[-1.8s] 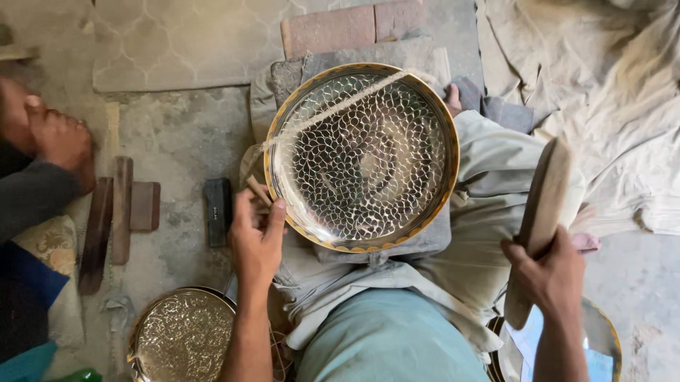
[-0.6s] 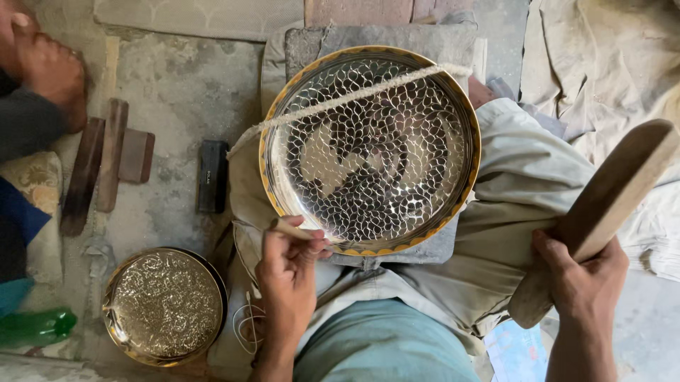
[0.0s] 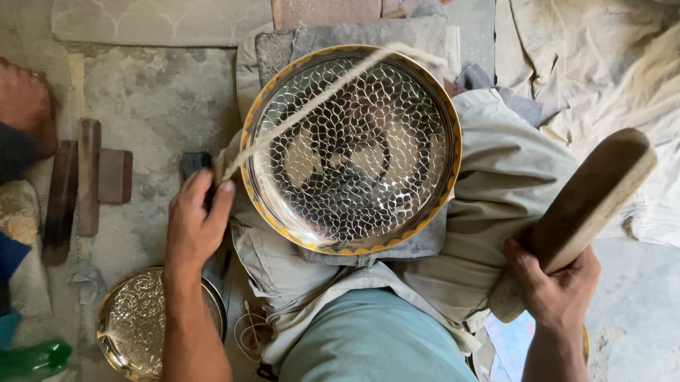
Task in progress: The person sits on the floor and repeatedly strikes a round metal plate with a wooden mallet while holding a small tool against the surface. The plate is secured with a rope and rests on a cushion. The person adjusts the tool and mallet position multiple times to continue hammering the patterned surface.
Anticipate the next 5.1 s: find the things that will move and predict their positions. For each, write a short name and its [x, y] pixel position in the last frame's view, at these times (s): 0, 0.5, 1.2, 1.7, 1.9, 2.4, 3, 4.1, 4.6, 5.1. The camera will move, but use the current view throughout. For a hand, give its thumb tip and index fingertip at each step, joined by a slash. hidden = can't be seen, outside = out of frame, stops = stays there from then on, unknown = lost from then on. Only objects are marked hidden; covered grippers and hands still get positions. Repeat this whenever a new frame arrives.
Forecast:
long wooden mallet: [572, 223] [564, 215] [490, 189] [519, 164] [514, 153] [454, 160] [498, 172] [507, 181] [462, 149] [455, 166]
small chisel tool: [210, 194] [229, 219] [236, 188] [350, 204] [358, 204] [361, 202] hidden hidden [358, 210] [360, 208]
off-white rope: [312, 104] [322, 124] [341, 109] stops
left hand: [228, 186]/[217, 185] [241, 222]/[227, 214] [258, 193]/[244, 193] [366, 213]/[353, 196] [370, 212]/[360, 194] [374, 210]/[366, 197] [373, 212]/[364, 200] [374, 216]/[366, 201] stops
right hand: [517, 245]/[529, 240] [521, 232]/[541, 220] [445, 216]/[471, 195] [490, 200]/[517, 164] [499, 197]/[519, 135] [487, 168]/[466, 131] [492, 179]/[468, 140] [500, 185]/[474, 160] [471, 182]/[462, 119] [484, 177]/[456, 126]

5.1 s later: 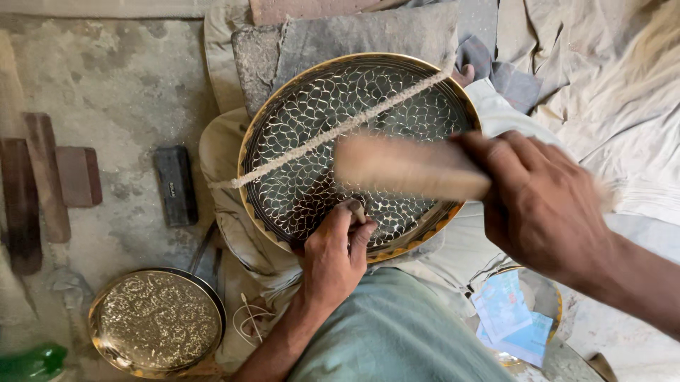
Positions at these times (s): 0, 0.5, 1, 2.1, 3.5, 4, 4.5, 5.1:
long wooden mallet: [462, 175] [461, 178] [488, 182] [481, 185] [455, 189] [465, 187] [505, 190] [517, 197]
small chisel tool: [358, 212] [362, 213] [363, 217] [349, 224] [352, 218] stops
left hand: [372, 223]/[361, 208] [374, 224]/[363, 211] [373, 226]/[364, 217] [365, 232]/[352, 223] [369, 230]/[353, 216] stops
right hand: [493, 187]/[465, 132] [493, 186]/[469, 139] [510, 186]/[480, 153] [498, 193]/[472, 149] [478, 182]/[452, 166] [481, 184]/[448, 160] [492, 191]/[472, 166] [496, 198]/[476, 175]

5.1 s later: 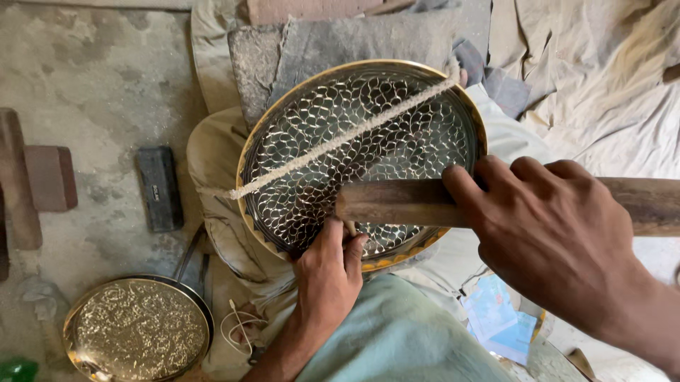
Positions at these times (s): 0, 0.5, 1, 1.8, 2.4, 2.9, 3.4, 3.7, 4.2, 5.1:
long wooden mallet: [515, 205] [510, 221] [501, 205] [485, 195] [479, 175] [477, 184] [472, 187] [477, 172] [467, 192] [463, 200]
small chisel tool: [351, 227] [330, 232] [349, 218] [350, 214] stops
left hand: [362, 236]/[349, 219] [345, 233]/[336, 229] [360, 229]/[353, 209] stops
right hand: [494, 205]/[475, 182] [512, 234]/[477, 193] [496, 231]/[502, 186] [483, 211]/[462, 163] [472, 201]/[471, 158] [482, 205]/[470, 157] [481, 206]/[466, 163] [461, 209]/[469, 164] [481, 207]/[469, 171] [471, 228]/[458, 185]

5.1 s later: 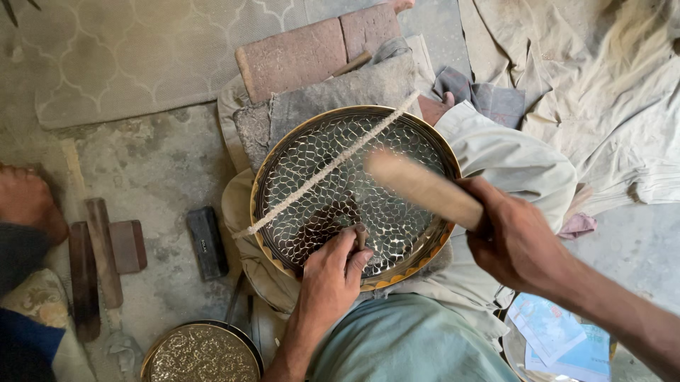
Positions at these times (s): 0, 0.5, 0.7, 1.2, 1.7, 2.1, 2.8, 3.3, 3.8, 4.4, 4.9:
long wooden mallet: [462, 208] [478, 230] [487, 232] [480, 205] [472, 197] [469, 205] [465, 205] [466, 213] [479, 190] [467, 206] [459, 212]
right hand: [475, 233]/[455, 196] [479, 238]/[459, 206] [486, 236]/[459, 204] [488, 216]/[457, 181] [475, 219]/[470, 170] [483, 219]/[464, 181] [486, 220]/[461, 179] [487, 230]/[458, 183] [472, 212]/[474, 163] [468, 222]/[464, 171] [486, 234]/[452, 195]

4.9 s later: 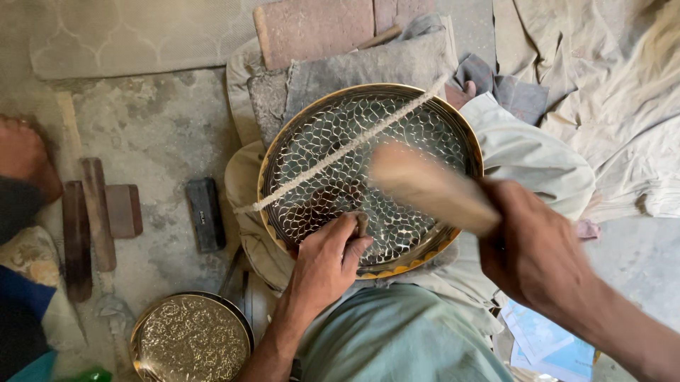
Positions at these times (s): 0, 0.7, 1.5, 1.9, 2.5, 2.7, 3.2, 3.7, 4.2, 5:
long wooden mallet: [474, 208] [482, 215] [513, 230] [511, 230] [501, 235] [511, 226] [514, 220] [521, 186] [512, 169] [503, 192]
small chisel tool: [361, 225] [357, 232] [316, 225] [295, 241] [298, 233] [301, 242] [342, 227] [376, 216] stops
left hand: [370, 239]/[363, 217] [369, 239]/[362, 218] [329, 229]/[320, 216] [311, 242]/[298, 229] [314, 238]/[300, 220] [320, 248]/[306, 229] [357, 236]/[347, 218] [383, 232]/[374, 213] stops
right hand: [500, 232]/[470, 189] [487, 227]/[466, 183] [493, 231]/[504, 213] [492, 229]/[496, 220] [482, 235]/[487, 225] [491, 224]/[497, 216] [494, 222]/[501, 216] [505, 217]/[534, 174] [498, 203]/[504, 163] [506, 198]/[490, 159]

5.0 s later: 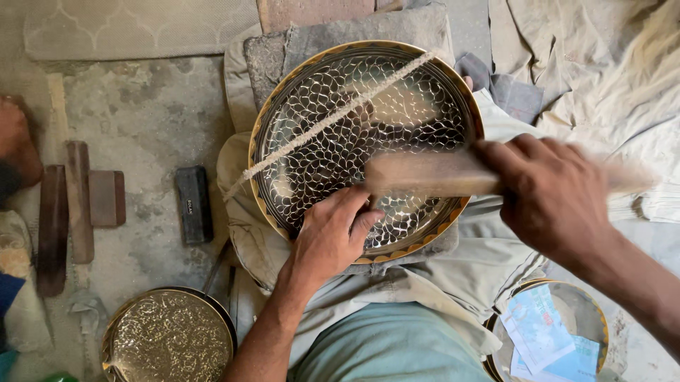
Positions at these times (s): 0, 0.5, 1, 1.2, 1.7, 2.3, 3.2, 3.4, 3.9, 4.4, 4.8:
long wooden mallet: [505, 173] [503, 169] [510, 158] [503, 169] [506, 171] [516, 197] [504, 166] [517, 174] [517, 176] [493, 185] [522, 210]
right hand: [508, 180]/[491, 138] [504, 188]/[488, 149] [508, 184]/[500, 140] [504, 187]/[490, 151] [507, 187]/[490, 151] [511, 206]/[498, 165] [505, 189]/[495, 138] [506, 181]/[479, 150] [512, 190]/[488, 148] [505, 203]/[496, 158] [522, 223]/[503, 179]

